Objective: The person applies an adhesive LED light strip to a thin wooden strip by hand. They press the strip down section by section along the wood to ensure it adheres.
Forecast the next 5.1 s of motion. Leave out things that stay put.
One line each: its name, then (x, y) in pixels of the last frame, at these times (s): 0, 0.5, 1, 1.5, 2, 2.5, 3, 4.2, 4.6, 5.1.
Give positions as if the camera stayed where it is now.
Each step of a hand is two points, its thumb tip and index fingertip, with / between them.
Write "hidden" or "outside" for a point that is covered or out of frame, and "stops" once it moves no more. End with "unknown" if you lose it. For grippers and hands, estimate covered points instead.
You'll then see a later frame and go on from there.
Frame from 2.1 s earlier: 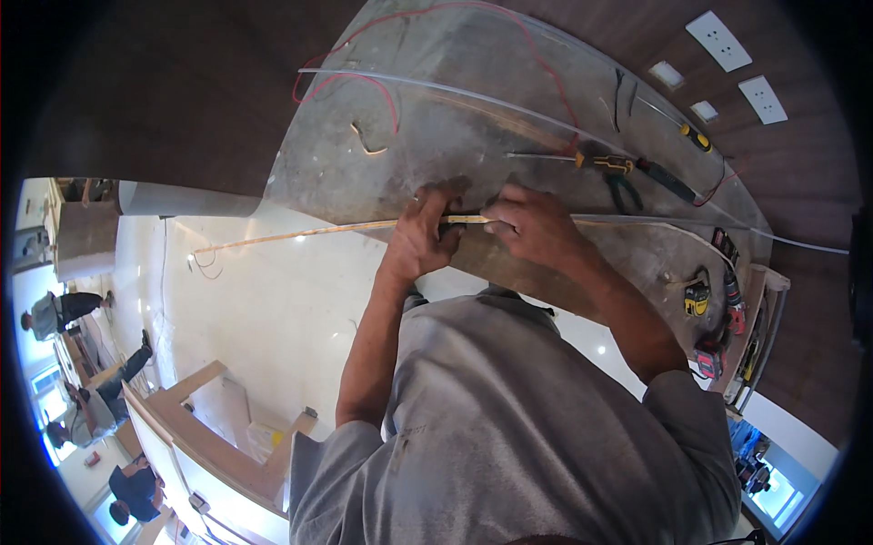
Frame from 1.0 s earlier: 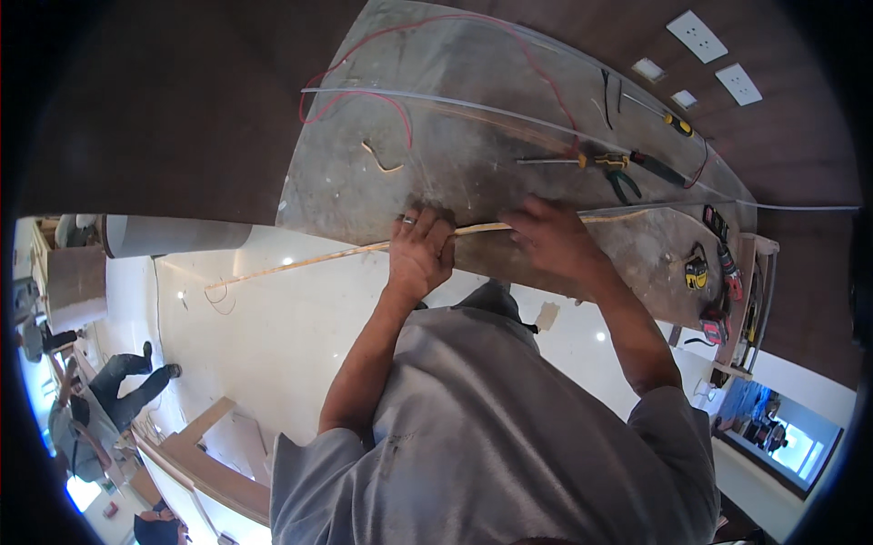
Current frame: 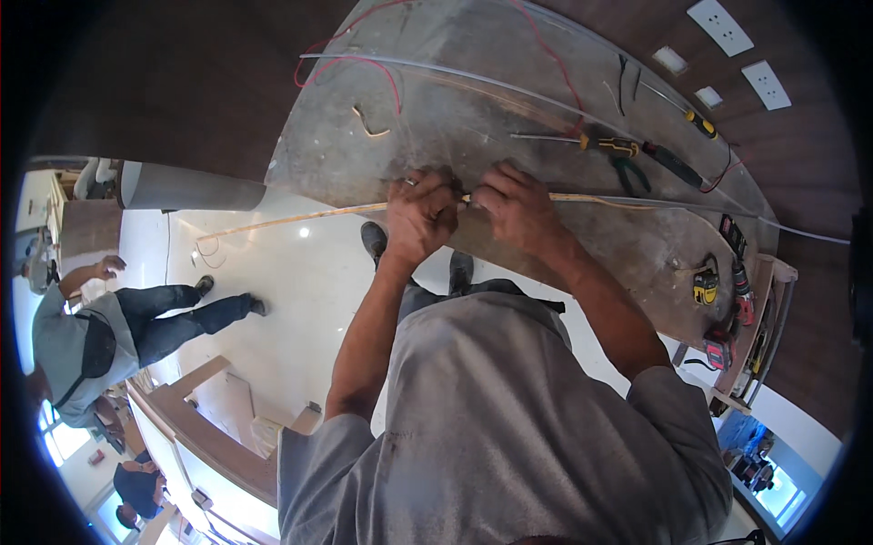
yellow LED light strip: (467, 199) (469, 199) (472, 200) (470, 203) (468, 202) (469, 198) (459, 193) (507, 225) (552, 247) (618, 226)
long thin gray mounting strip: (600, 198) (598, 199) (591, 197) (588, 197) (595, 198) (599, 201) (602, 200) (623, 221) (672, 228) (713, 239)
left hand: (453, 202)/(454, 199) (451, 207)/(454, 203) (453, 209)/(459, 203) (454, 208)/(460, 202) (450, 210)/(458, 190) (451, 203)/(459, 192) (441, 196)/(447, 158) (484, 234)/(493, 210) (517, 251)/(541, 235) (588, 240)/(605, 212)
right hand: (487, 205)/(480, 197) (489, 212)/(481, 198) (485, 217)/(484, 200) (486, 224)/(484, 202) (483, 223)/(483, 202) (487, 217)/(484, 199) (486, 208)/(480, 193) (524, 227)/(526, 212) (576, 259)/(579, 242) (630, 232)/(636, 223)

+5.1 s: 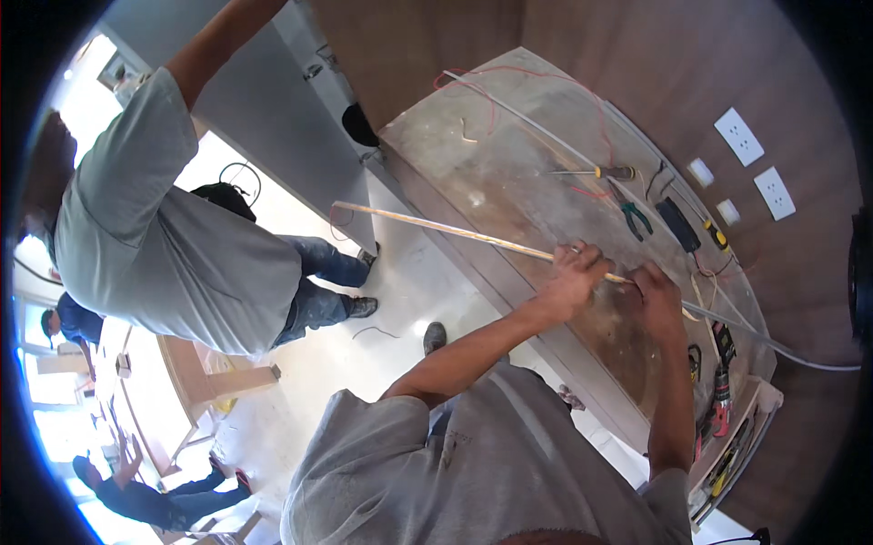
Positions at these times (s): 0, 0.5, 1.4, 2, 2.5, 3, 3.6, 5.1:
yellow LED light strip: (617, 278) (635, 282) (616, 272) (506, 218) (497, 212) (503, 214) (500, 215) (507, 220)
long thin gray mounting strip: (698, 309) (715, 318) (701, 310) (617, 256) (607, 243) (604, 242) stops
left hand: (589, 285)/(609, 262) (612, 283)/(629, 265) (591, 277)/(607, 255) (484, 215)/(503, 199) (478, 209)/(489, 202) (483, 213)/(495, 201) (486, 212)/(493, 201) (493, 216)/(500, 212)
right hand: (626, 286)/(633, 280) (645, 289)/(653, 284) (628, 278)/(634, 271) (527, 234)/(526, 220) (515, 233)/(509, 213) (522, 228)/(523, 217) (518, 216)/(528, 223) (518, 222)/(529, 225)

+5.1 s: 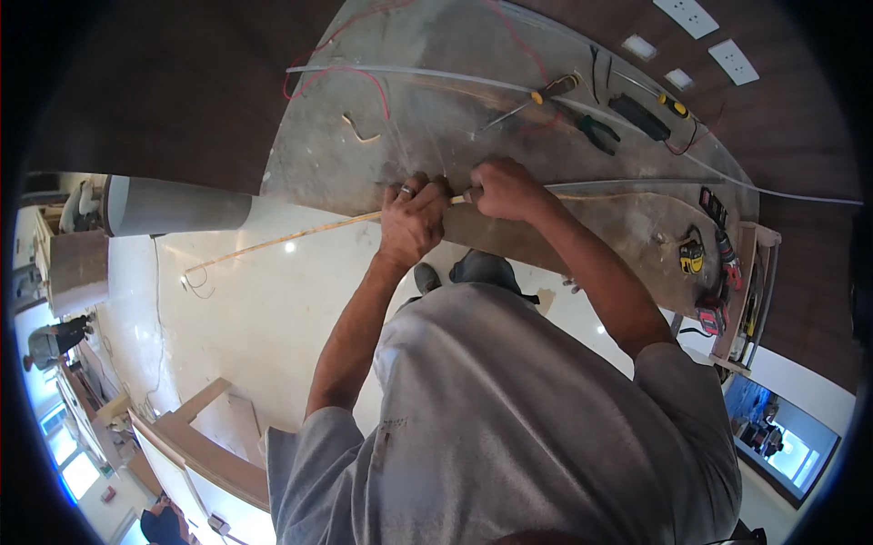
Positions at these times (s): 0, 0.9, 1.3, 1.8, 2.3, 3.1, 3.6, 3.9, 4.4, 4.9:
yellow LED light strip: (458, 199) (444, 195) (456, 197) (462, 199) (442, 206) (448, 206) (455, 205) (455, 204) (451, 206) (466, 197)
long thin gray mounting strip: (573, 184) (588, 183) (586, 182) (594, 184) (647, 188) (616, 188) (566, 189) (562, 188) (571, 190) (571, 196)
left hand: (443, 205)/(448, 198) (425, 205)/(435, 183) (441, 203)/(447, 193) (435, 211)/(446, 199) (429, 230)/(431, 212) (430, 223)/(430, 200) (430, 220)/(440, 207) (431, 218)/(439, 208) (432, 213)/(441, 202) (451, 213)/(452, 196)
right hand: (470, 194)/(481, 187) (479, 186)/(478, 183) (467, 193)/(480, 184) (478, 192)/(487, 186) (454, 201)/(468, 192) (455, 201)/(478, 192) (465, 210)/(476, 199) (465, 206)/(468, 194) (464, 214)/(461, 208) (473, 212)/(472, 203)

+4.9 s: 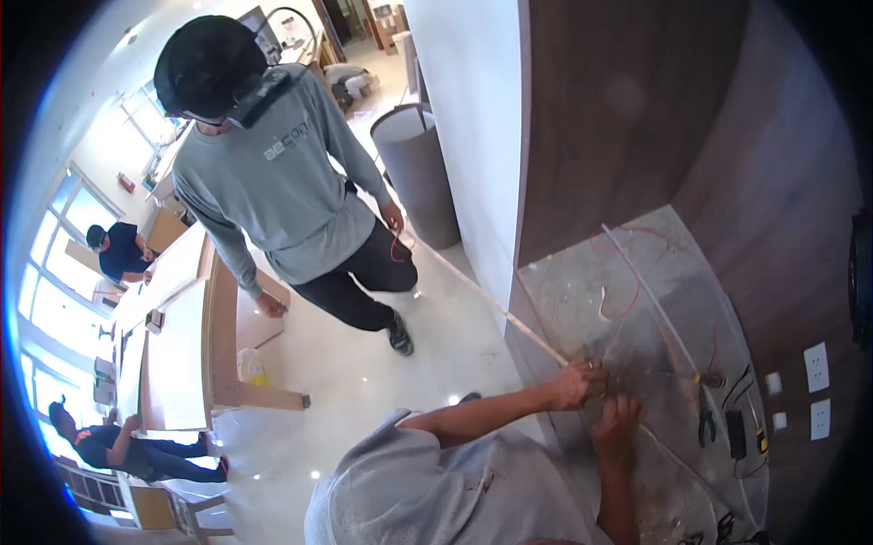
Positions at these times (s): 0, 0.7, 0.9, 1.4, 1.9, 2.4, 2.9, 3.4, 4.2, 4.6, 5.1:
yellow LED light strip: (607, 395) (598, 388) (593, 391) (591, 386) (597, 384) (593, 384) (591, 385) (589, 380) (603, 391) (607, 395) (608, 396)
left hand: (588, 396)/(599, 387) (585, 390)/(604, 380) (580, 386)/(596, 375) (575, 382)/(589, 378) (579, 381)/(593, 379) (576, 382)/(594, 377) (578, 380)/(590, 378) (581, 379)/(591, 378) (584, 382)/(596, 375) (596, 392)/(606, 388) (592, 392)/(604, 394)
right hand: (602, 407)/(608, 401) (601, 408)/(608, 390) (599, 413)/(605, 396) (596, 404)/(603, 389) (596, 401)/(602, 385) (595, 409)/(599, 389) (593, 406)/(598, 389) (594, 400)/(599, 385) (613, 414)/(617, 399) (613, 412)/(617, 399) (611, 415)/(614, 407)

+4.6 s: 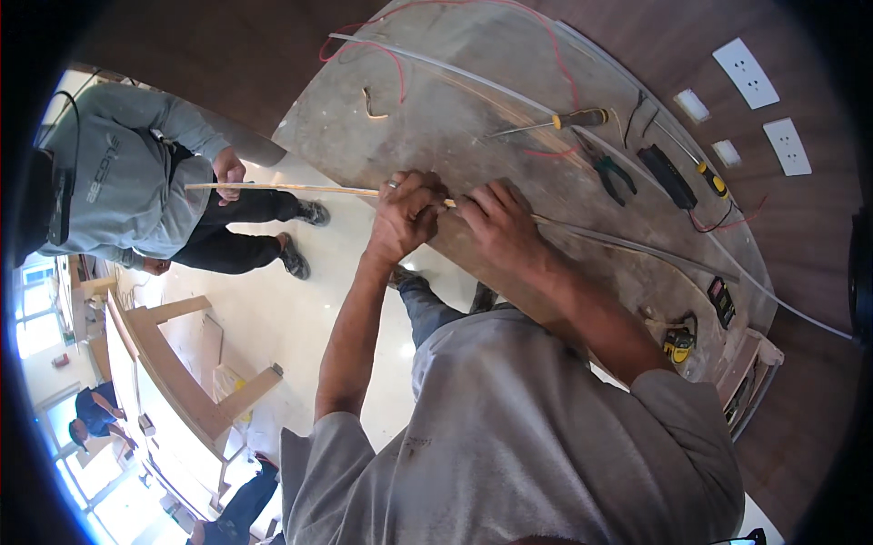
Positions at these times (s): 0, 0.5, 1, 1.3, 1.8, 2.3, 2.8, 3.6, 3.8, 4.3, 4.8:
yellow LED light strip: (449, 203) (453, 204) (465, 208) (457, 210) (524, 213) (469, 214) (455, 207) (446, 203) (450, 204) stops
right hand: (469, 218)/(464, 201) (469, 223)/(466, 213) (494, 213)/(491, 201) (502, 229)/(503, 219) (788, 274)/(794, 270) (729, 279)/(742, 252) (477, 218)/(473, 200) (471, 216)/(469, 207) (473, 217)/(470, 206) (469, 219)/(467, 209) (471, 227)/(465, 209)

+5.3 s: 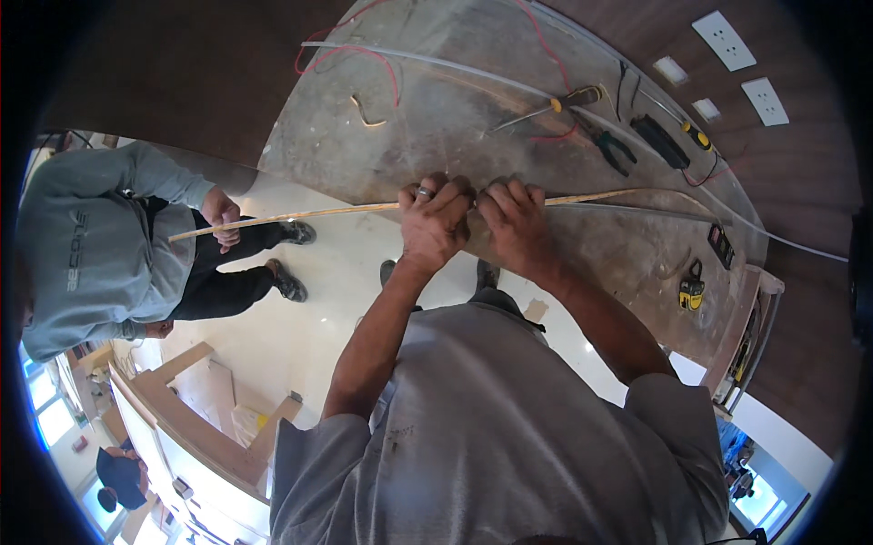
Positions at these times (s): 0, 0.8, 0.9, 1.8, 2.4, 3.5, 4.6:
yellow LED light strip: (475, 203) (467, 201) (464, 204) (461, 200) (453, 201) (449, 204) (444, 207)
long thin gray mounting strip: (573, 206) (596, 204) (585, 205) (587, 204) (582, 203) stops
left hand: (459, 211)/(469, 201) (449, 204)/(454, 198) (446, 206)/(453, 201) (443, 207)/(452, 200) (437, 207)/(445, 193) (435, 211)/(444, 197) (431, 214)/(436, 198)
right hand: (490, 215)/(482, 201) (487, 215)/(481, 205) (482, 217)/(478, 206) (475, 217)/(467, 200) (471, 211)/(462, 194) (469, 217)/(460, 203) (468, 221)/(460, 207)

